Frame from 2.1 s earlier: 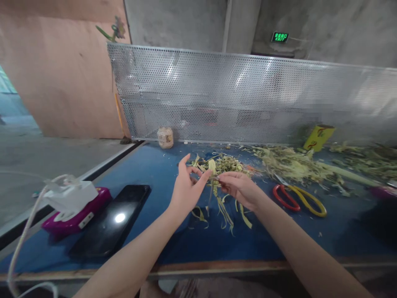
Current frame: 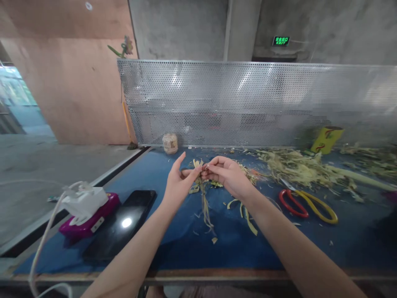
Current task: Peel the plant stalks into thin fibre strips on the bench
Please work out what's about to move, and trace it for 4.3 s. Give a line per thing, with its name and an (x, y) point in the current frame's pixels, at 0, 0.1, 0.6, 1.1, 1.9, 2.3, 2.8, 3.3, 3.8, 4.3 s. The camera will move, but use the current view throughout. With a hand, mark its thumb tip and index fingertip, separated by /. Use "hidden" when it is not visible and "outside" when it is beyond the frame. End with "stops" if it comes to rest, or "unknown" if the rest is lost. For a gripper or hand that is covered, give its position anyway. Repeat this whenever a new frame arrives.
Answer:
small fibrous plant stalk: (203, 184) (202, 184) (197, 185) (205, 185) (204, 182) (208, 176) (208, 177) (210, 179) (207, 177) (206, 183)
left hand: (201, 167)/(185, 153) (201, 168)/(185, 155) (195, 166)/(179, 156) (201, 169)/(181, 155) (199, 167)/(171, 153) (203, 170)/(178, 155) (204, 173)/(180, 157) (205, 174)/(182, 155) (205, 178)/(190, 161) (196, 183)/(189, 157)
right hand: (207, 166)/(213, 168) (207, 169)/(212, 170) (204, 187)/(209, 188) (202, 175)/(204, 174) (200, 180)/(201, 184) (208, 174)/(209, 171) (208, 175)/(210, 171) (207, 178)/(212, 170) (213, 173)/(208, 176) (214, 179)/(213, 186)

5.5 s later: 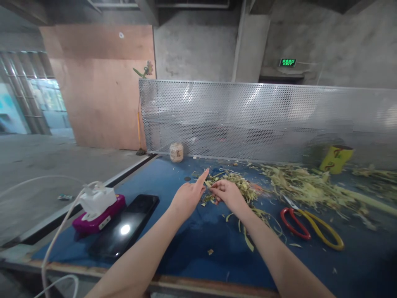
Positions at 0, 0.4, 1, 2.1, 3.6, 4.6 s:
small fibrous plant stalk: (208, 190) (207, 195) (208, 192) (206, 197) (209, 199) (212, 203)
left hand: (203, 188)/(207, 171) (204, 187)/(208, 172) (206, 193)/(202, 167) (208, 194)/(200, 170) (200, 198)/(205, 175) (211, 195)/(203, 172)
right hand: (209, 189)/(213, 190) (208, 198)/(209, 198) (211, 193)/(213, 192) (213, 190)/(209, 192) (217, 179)/(219, 187) (210, 187)/(210, 191)

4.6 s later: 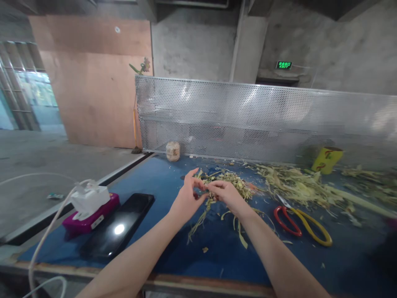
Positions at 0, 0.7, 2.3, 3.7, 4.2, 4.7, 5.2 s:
red and yellow scissors: (293, 216) (293, 216) (289, 214) hidden hidden (330, 163) (272, 182)
small fibrous plant stalk: (208, 201) (203, 190) stops
left hand: (206, 193)/(199, 171) (204, 188)/(194, 170) (197, 189)/(198, 169) (197, 191)/(203, 177) stops
right hand: (206, 185)/(205, 189) (206, 180)/(208, 182) (310, 224)/(304, 226) unknown

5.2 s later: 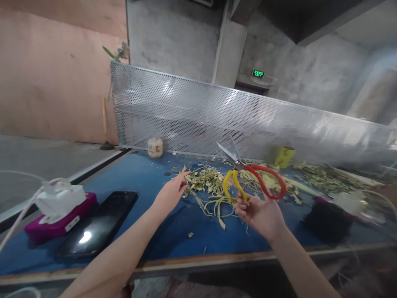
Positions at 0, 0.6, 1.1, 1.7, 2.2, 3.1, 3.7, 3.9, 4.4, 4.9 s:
red and yellow scissors: (246, 173) (232, 208) (208, 219) (204, 220) (203, 214) stops
small fibrous plant stalk: (187, 187) (186, 184) (188, 186) (189, 185) (188, 183) (192, 175) stops
left hand: (186, 185)/(190, 173) (187, 178)/(182, 162) (188, 180)/(181, 158) (190, 181)/(184, 161) (191, 180)/(183, 160) (192, 178)/(177, 155) (189, 178)/(182, 157) (190, 178)/(184, 159) (190, 178)/(185, 161) (191, 180)/(188, 163)
right hand: (255, 185)/(244, 192) (248, 203)/(229, 232) (231, 210)/(211, 245) (227, 213)/(204, 249) (228, 209)/(204, 237) (227, 215)/(203, 243) (228, 216)/(202, 244) (231, 215)/(202, 243) (233, 218)/(204, 247) (234, 218)/(205, 244)

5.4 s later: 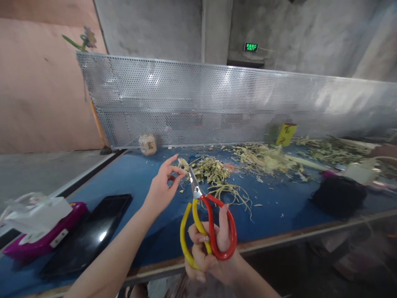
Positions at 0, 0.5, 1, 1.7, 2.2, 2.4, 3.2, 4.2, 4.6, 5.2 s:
red and yellow scissors: (202, 212) (202, 213) (205, 211) (208, 210) (210, 208) (214, 208) (242, 203) (236, 206) (232, 205) (233, 208)
small fibrous plant stalk: (184, 169) (184, 169) (189, 174) (193, 179) (195, 186) (193, 184) hidden (191, 174) (193, 179) (193, 182)
long curled fibre strips: (230, 195) (230, 195) (230, 195) (230, 195) (230, 195) (230, 195) (216, 199) (201, 207) stops
left hand: (182, 176)/(181, 162) (181, 173)/(174, 157) (186, 179)/(182, 162) (190, 183)/(188, 167) (191, 187)/(191, 169) (188, 182)/(187, 168) (203, 188)/(191, 192) (191, 172)/(179, 160) (195, 179)/(184, 162) (192, 183)/(184, 163)
right hand: (233, 212)/(204, 245) (234, 212)/(202, 246) (234, 210)/(203, 240) (238, 210)/(208, 240) (238, 209)/(208, 237) (241, 206)/(211, 235) (263, 199)/(237, 231) (239, 206)/(241, 236) (234, 207)/(239, 231) (237, 214)/(248, 236)

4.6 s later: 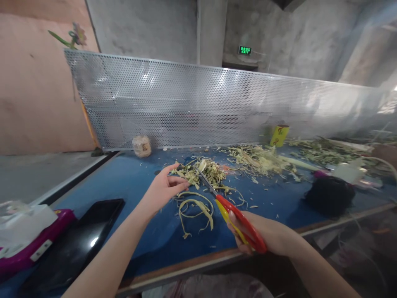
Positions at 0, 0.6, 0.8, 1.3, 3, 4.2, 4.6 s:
red and yellow scissors: (228, 209) (230, 213) (229, 211) (232, 214) hidden (252, 186) (252, 186)
small fibrous plant stalk: (189, 182) (189, 185) (189, 185) (189, 183) hidden (173, 198) (178, 198)
left hand: (190, 182)/(179, 164) (187, 187)/(179, 166) (188, 187)/(180, 165) (186, 185)/(180, 165) (214, 173)/(217, 151) (166, 198)/(177, 177) (170, 194)/(181, 177)
right hand: (230, 211)/(235, 235) (234, 218)/(244, 240) (235, 219)/(246, 238) (234, 217)/(248, 236) unknown

